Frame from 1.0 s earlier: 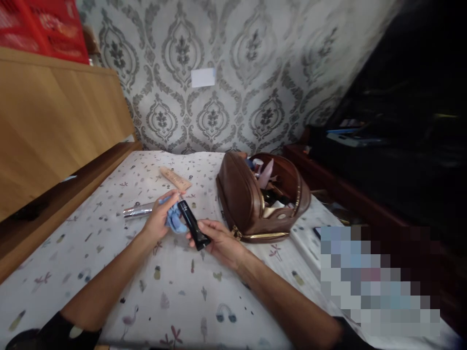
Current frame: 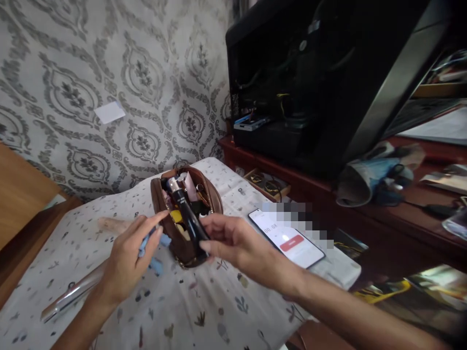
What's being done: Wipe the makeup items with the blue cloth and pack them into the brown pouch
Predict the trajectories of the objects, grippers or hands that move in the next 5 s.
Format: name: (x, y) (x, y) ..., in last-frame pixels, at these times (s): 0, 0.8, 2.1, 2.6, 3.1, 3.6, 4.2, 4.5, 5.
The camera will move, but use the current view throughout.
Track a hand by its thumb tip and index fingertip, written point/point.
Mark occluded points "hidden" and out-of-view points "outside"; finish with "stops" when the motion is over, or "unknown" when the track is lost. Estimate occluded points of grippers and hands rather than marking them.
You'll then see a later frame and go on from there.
blue cloth: (153, 247) (156, 250) (68, 291) (79, 307) (84, 311) (130, 277) (89, 302) (83, 301) (80, 309)
shiny rose-gold tube: (74, 293) (74, 293) (74, 293) (96, 279) (114, 297) (114, 291) (112, 292) (105, 296) (104, 293)
left hand: (160, 230)/(167, 214) (162, 237)/(169, 218) (61, 269)/(68, 266) (80, 283)/(82, 289) (80, 277)/(87, 281) (122, 282)/(129, 286) (92, 273)/(93, 289) (74, 273)/(85, 290) (74, 285)/(84, 291)
right hand: (194, 246)/(190, 238) (182, 219)/(171, 211) (153, 223)/(155, 231) (121, 302)/(117, 299) (128, 305)/(124, 287) (134, 295)/(137, 288) (132, 297)/(129, 279) (109, 301)/(127, 280) (114, 295)/(125, 271)

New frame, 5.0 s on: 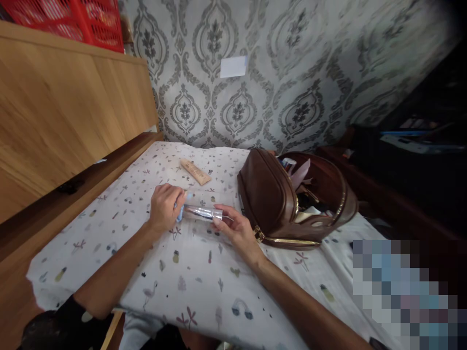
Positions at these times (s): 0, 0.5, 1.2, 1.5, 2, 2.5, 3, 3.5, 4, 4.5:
blue cloth: (180, 211) (179, 210) (178, 209) (178, 208) (184, 207) (186, 215) (188, 222) (189, 207) (200, 201) (188, 232)
shiny rose-gold tube: (199, 212) (203, 217) (197, 214) (197, 213) (199, 217) (214, 215) (202, 217) (201, 216) (206, 215) (205, 217)
left hand: (183, 192)/(182, 201) (211, 214)/(207, 216) (185, 197)/(179, 209) (184, 197)/(180, 209) (182, 189)/(186, 198) (215, 207)/(213, 214) (202, 198)/(193, 212) (199, 198)/(192, 209) (202, 201)/(205, 199) (208, 204)/(198, 219)
right hand: (213, 219)/(213, 208) (210, 224)/(214, 214) (217, 215)/(217, 211) (218, 215)/(219, 215) (216, 221)/(214, 207) (215, 220)/(218, 213) (217, 220)/(218, 209) (216, 219)/(217, 213) (215, 222)/(214, 208) (214, 224)/(213, 211)

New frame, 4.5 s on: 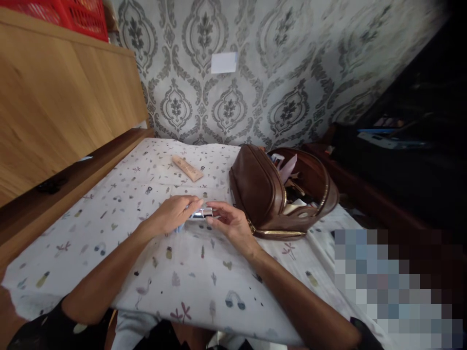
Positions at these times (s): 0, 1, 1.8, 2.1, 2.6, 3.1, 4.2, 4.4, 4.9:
blue cloth: (180, 227) (187, 212) (176, 214) (178, 212) (178, 213) (177, 213) (176, 211) (176, 211) (179, 214)
shiny rose-gold tube: (198, 213) (187, 231) (202, 228) (203, 225) (203, 223) (204, 224) (203, 219) (203, 222) (202, 227)
left hand: (201, 200)/(191, 215) (208, 210)/(208, 203) (196, 194)/(202, 193) (195, 192)/(194, 195) (193, 194)/(201, 188) (194, 193)/(193, 197) (190, 188)/(192, 196) (191, 189)/(192, 198) (193, 190)/(199, 191)
right hand: (206, 219)/(206, 206) (208, 212)/(203, 209) (198, 230)/(197, 235) (197, 227)/(203, 231) (197, 226)/(208, 229) (197, 226)/(205, 229) (203, 224)/(199, 225) (203, 227)/(197, 230) (200, 228)/(197, 237)

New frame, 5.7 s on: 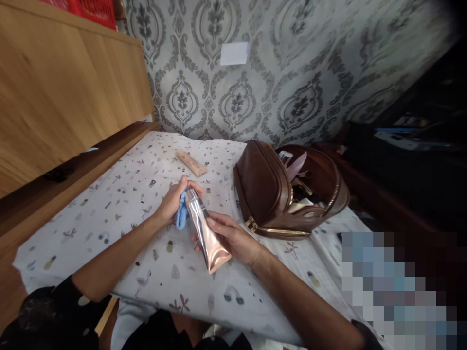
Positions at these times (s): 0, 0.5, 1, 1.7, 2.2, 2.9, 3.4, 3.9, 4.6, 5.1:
blue cloth: (182, 210) (187, 210) (203, 202) (204, 208) (194, 200) (198, 197) (210, 206) (204, 201) (205, 202) (195, 196)
shiny rose-gold tube: (207, 231) (206, 227) (212, 218) (217, 220) (214, 220) (214, 224) (215, 219) (217, 222) (222, 219) (215, 222)
left hand: (188, 175)/(199, 194) (190, 175)/(199, 190) (213, 208)/(209, 181) (205, 200)/(211, 191) (198, 186)/(200, 187) (198, 189)/(201, 180) (212, 210)/(222, 197) (204, 198)/(211, 186) (205, 201)/(209, 191) (197, 185)/(200, 187)
right hand: (208, 221)/(196, 221) (201, 218)/(198, 216) (211, 207)/(207, 210) (213, 204)/(211, 217) (207, 214)/(205, 220) (211, 209)/(207, 210) (219, 203)/(216, 199) (215, 200)/(208, 210) (217, 201)/(210, 206) (217, 205)/(211, 203)

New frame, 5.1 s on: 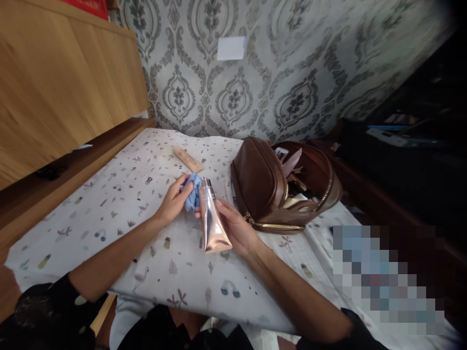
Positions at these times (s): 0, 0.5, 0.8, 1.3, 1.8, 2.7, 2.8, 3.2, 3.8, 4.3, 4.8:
blue cloth: (192, 193) (198, 202) (201, 206) (220, 204) (284, 180) (268, 190) stops
shiny rose-gold tube: (212, 218) (214, 209) (220, 214) (255, 220) outside (291, 170) (287, 175) (277, 183) hidden hidden hidden
left hand: (194, 181)/(197, 183) (204, 192)/(207, 199) (214, 206)/(214, 198) (239, 203)/(226, 197) (304, 174)/(286, 174) (268, 191)/(282, 179) (267, 192)/(282, 179) (267, 191)/(283, 179) (268, 192)/(282, 179) (268, 193)/(280, 180) (269, 192)/(286, 177)
right hand: (214, 200)/(208, 199) (220, 197)/(216, 196) (225, 194)/(220, 193) (283, 196)/(269, 181) outside (302, 169)/(284, 162) (298, 171)/(280, 165) (290, 175)/(274, 174) (276, 180)/(267, 176) (281, 177)/(271, 166) (286, 174)/(280, 174)

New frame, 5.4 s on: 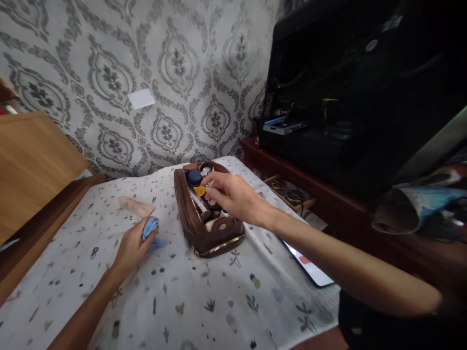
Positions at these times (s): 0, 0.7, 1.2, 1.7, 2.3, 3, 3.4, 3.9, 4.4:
blue cloth: (151, 231) (136, 225) (122, 225) (117, 268) (155, 264) (117, 277) (122, 250) (121, 260) (120, 269)
peach cosmetic tube: (137, 206) (137, 206) (133, 208) (134, 248) (127, 259) (138, 264) (141, 263) (149, 256) (139, 262)
left hand: (156, 226)/(156, 224) (148, 210)/(150, 207) (136, 219)/(127, 215) (122, 236)/(119, 250) (157, 261)/(162, 254) (122, 250)/(128, 252) (127, 246)/(135, 247) (140, 245)/(143, 250) (128, 244)/(129, 247)
right hand: (209, 190)/(201, 191) (145, 270)/(137, 269) (150, 265)/(148, 251) (140, 281)/(146, 269) (153, 278)/(154, 271) (151, 279)/(155, 269) (151, 274)/(153, 263) (155, 268)/(155, 251) (144, 266)/(155, 257)

